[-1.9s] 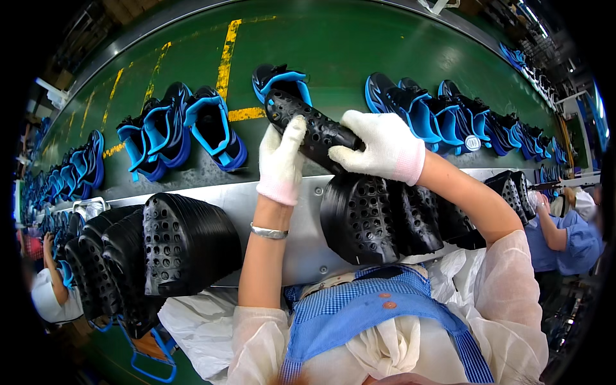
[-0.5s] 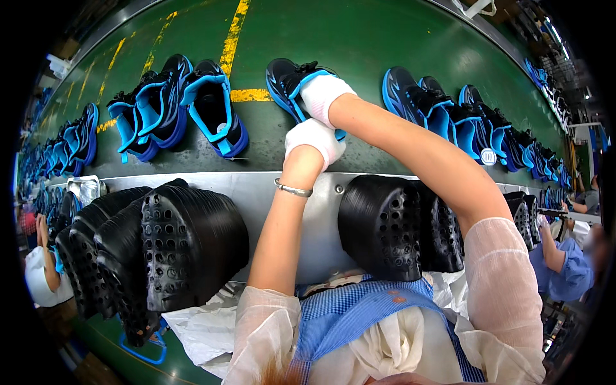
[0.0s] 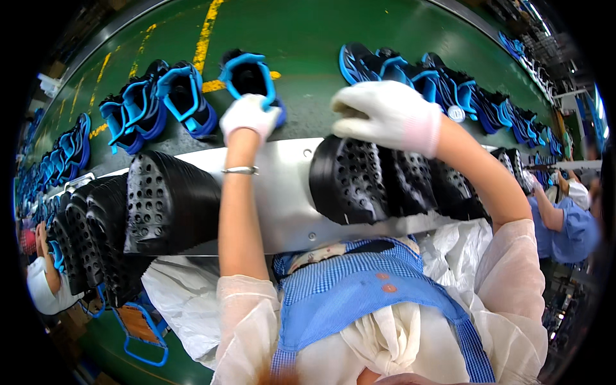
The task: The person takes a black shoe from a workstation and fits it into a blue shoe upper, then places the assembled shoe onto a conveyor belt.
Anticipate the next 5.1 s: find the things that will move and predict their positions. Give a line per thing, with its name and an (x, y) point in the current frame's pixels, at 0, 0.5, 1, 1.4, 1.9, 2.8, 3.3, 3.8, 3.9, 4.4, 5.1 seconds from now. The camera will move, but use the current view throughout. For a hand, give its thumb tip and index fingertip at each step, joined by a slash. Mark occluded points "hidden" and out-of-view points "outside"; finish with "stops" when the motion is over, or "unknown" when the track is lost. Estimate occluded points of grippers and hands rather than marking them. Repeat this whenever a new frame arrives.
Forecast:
black and blue sneaker: (250, 85) (228, 85) (248, 94) (256, 90) (236, 92) (351, 89) (339, 83) (307, 65) (309, 64) (302, 68) (302, 79)
black and blue sneaker: (188, 99) (188, 99) (188, 99) (188, 99) (178, 85) (293, 83) (279, 85) (269, 78) (269, 75) (263, 79) (254, 77)
left hand: (278, 108)/(266, 107) (242, 109)/(232, 98) (252, 90)/(247, 91) (264, 91)/(258, 89) (216, 97)/(187, 95) (347, 96)/(324, 84) (330, 114)/(305, 98) (338, 111)/(313, 100) (338, 109)/(311, 97) (338, 110)/(284, 90) (288, 100)/(260, 87)
right hand: (346, 132)/(344, 108) (412, 220)/(407, 195) (451, 203)/(450, 186) (448, 205)/(448, 187) (445, 310)/(452, 297) (365, 263)/(362, 251) (319, 75)/(321, 65) (304, 78)/(315, 68) (309, 77)/(320, 69) (308, 72)/(319, 69) (456, 202)/(433, 156)

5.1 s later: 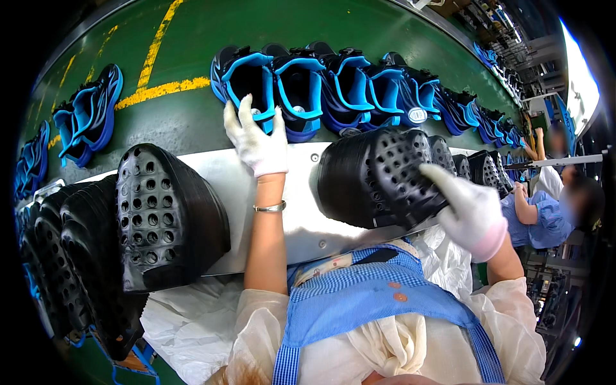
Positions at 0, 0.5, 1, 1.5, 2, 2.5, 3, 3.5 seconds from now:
black and blue sneaker: (296, 91) (296, 91) (286, 85) (273, 89) (253, 81) (297, 76) stops
black and blue sneaker: (245, 85) (238, 84) (237, 84) (235, 86) (240, 74) (319, 58) (315, 62) (377, 89)
black perforated shoe insert: hidden hidden hidden (441, 141) (446, 177) stops
black perforated shoe insert: hidden hidden hidden hidden (503, 178) (503, 178) (499, 175) (525, 158)
left hand: (277, 111)/(250, 96) (293, 115)/(262, 95) (306, 121)/(287, 109) (294, 117)/(276, 108) (293, 112)/(271, 106) (346, 97)/(330, 97) (333, 106)/(328, 82) (389, 71)/(365, 51)
right hand: (448, 206)/(428, 166) (377, 138)/(371, 114) (289, 83)/(285, 80) (479, 152)/(465, 128) (463, 218)/(461, 182) (514, 192)/(518, 182) (497, 196)/(502, 186) (524, 180)/(526, 164)

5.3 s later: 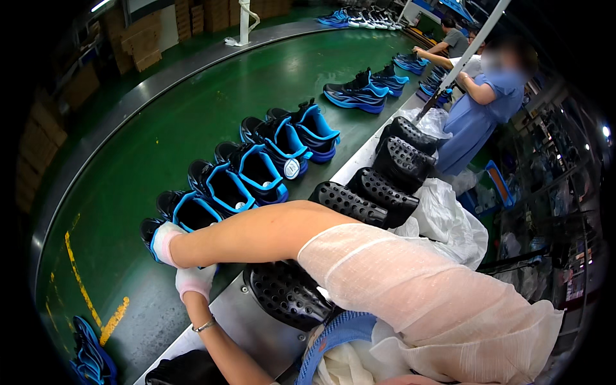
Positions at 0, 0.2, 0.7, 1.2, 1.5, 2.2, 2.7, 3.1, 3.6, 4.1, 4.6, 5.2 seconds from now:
black and blue sneaker: (188, 212) (188, 212) (188, 212) (188, 212) (188, 212) (188, 212) (188, 212) (188, 212) (188, 212) (158, 234) (164, 242) (154, 245)
black and blue sneaker: (156, 239) (155, 244) (154, 241) (166, 248) (157, 256) (161, 263) (143, 280) stops
black perforated shoe insert: (414, 134) (414, 134) (414, 134) (414, 134) (414, 134) (420, 130) (377, 130) (224, 285) (210, 265) (196, 245) hidden hidden
left hand: (214, 260)/(198, 258) (209, 264)/(199, 267) (213, 262)/(199, 253) (196, 261)/(188, 274) (181, 268)/(167, 268) (174, 277)/(158, 266) (202, 261)/(184, 242) (207, 314)/(201, 245) (198, 276)/(193, 252) (200, 259)/(182, 253) (206, 255)/(200, 256) (205, 256)/(203, 266)
right hand: (176, 254)/(166, 253) (171, 258)/(162, 256) (167, 257)/(161, 254) (329, 175)/(332, 167) (428, 133)/(430, 122) (426, 143)/(431, 131) (399, 153)/(400, 124) (276, 280)/(253, 250) (247, 266)/(260, 236) (201, 242)/(219, 213) (175, 257)/(182, 246) (172, 257)/(168, 255)

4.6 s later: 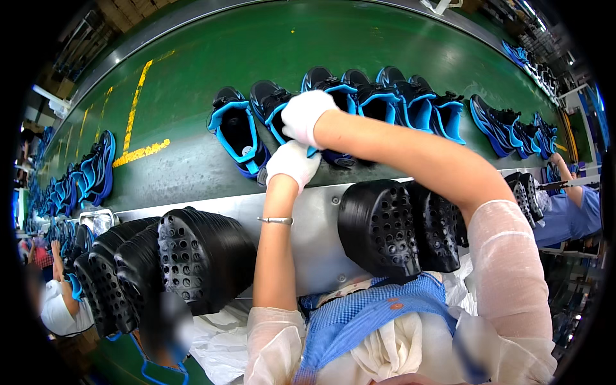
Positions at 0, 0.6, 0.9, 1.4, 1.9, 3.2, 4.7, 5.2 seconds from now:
black and blue sneaker: (279, 114) (263, 111) (257, 114) (228, 119) (188, 128) stops
black and blue sneaker: (330, 96) (330, 96) (330, 96) (330, 96) (307, 117) (264, 121) (340, 104) (369, 109)
left hand: (317, 151)/(307, 148) (313, 151)/(300, 158) (294, 153)/(284, 159) (268, 148)/(259, 153) (276, 137)/(263, 126) (251, 139)/(242, 138) (326, 127)/(314, 127) (362, 141)/(352, 137)
right hand: (290, 131)/(302, 127) (278, 130)/(272, 127) (271, 131)/(267, 127) (461, 252)/(461, 255) (413, 253)/(411, 251) (412, 255)/(414, 256) (408, 256)/(408, 253) (412, 251)/(411, 249)

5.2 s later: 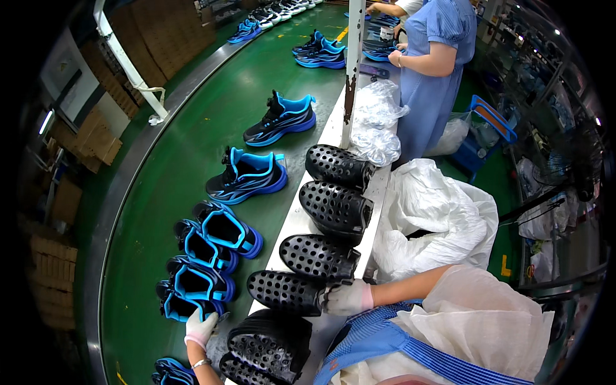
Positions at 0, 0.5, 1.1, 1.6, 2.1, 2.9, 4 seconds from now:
black perforated shoe insert: (335, 204) (335, 204) (335, 204) (335, 204) (335, 204) (334, 194) (325, 181)
left hand: (215, 312)/(212, 313) (208, 315)/(197, 312) (191, 314)/(190, 311) (192, 316)/(183, 313) (199, 324)/(196, 325) (208, 341)/(195, 334) (205, 347)/(197, 339)
right hand: (331, 311)/(332, 307) (326, 307)/(332, 301) (329, 310)/(333, 305) (330, 309)/(336, 305) (324, 304)/(331, 300) (369, 192)/(354, 173) (364, 180)/(350, 163)

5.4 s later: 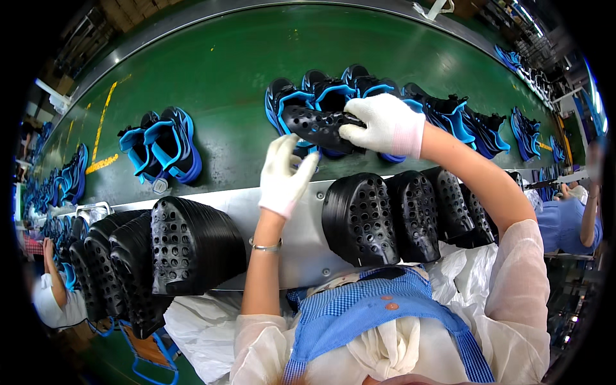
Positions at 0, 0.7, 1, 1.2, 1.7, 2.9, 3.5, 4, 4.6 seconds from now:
black and blue sneaker: (291, 108) (288, 114) (286, 115) (285, 114) (263, 121) (243, 128) stops
black perforated shoe insert: (518, 194) (518, 194) (518, 194) (518, 194) (518, 194) (513, 191) (512, 190) (528, 195) (342, 180)
left hand: (315, 156)/(296, 138) (325, 149)/(313, 152) (318, 149)/(310, 152) (319, 148)/(308, 147) (293, 148)/(279, 155) (280, 148)/(278, 137) (286, 158)/(284, 147) (300, 160)/(297, 147) (331, 175)/(350, 138)
right hand: (346, 131)/(357, 120) (295, 123)/(297, 123) (287, 120)/(284, 117) (279, 113)/(280, 108) (473, 153)/(471, 145) (516, 213)/(524, 210) (512, 213)/(522, 202) (523, 222)/(535, 212) (386, 230)/(385, 187)

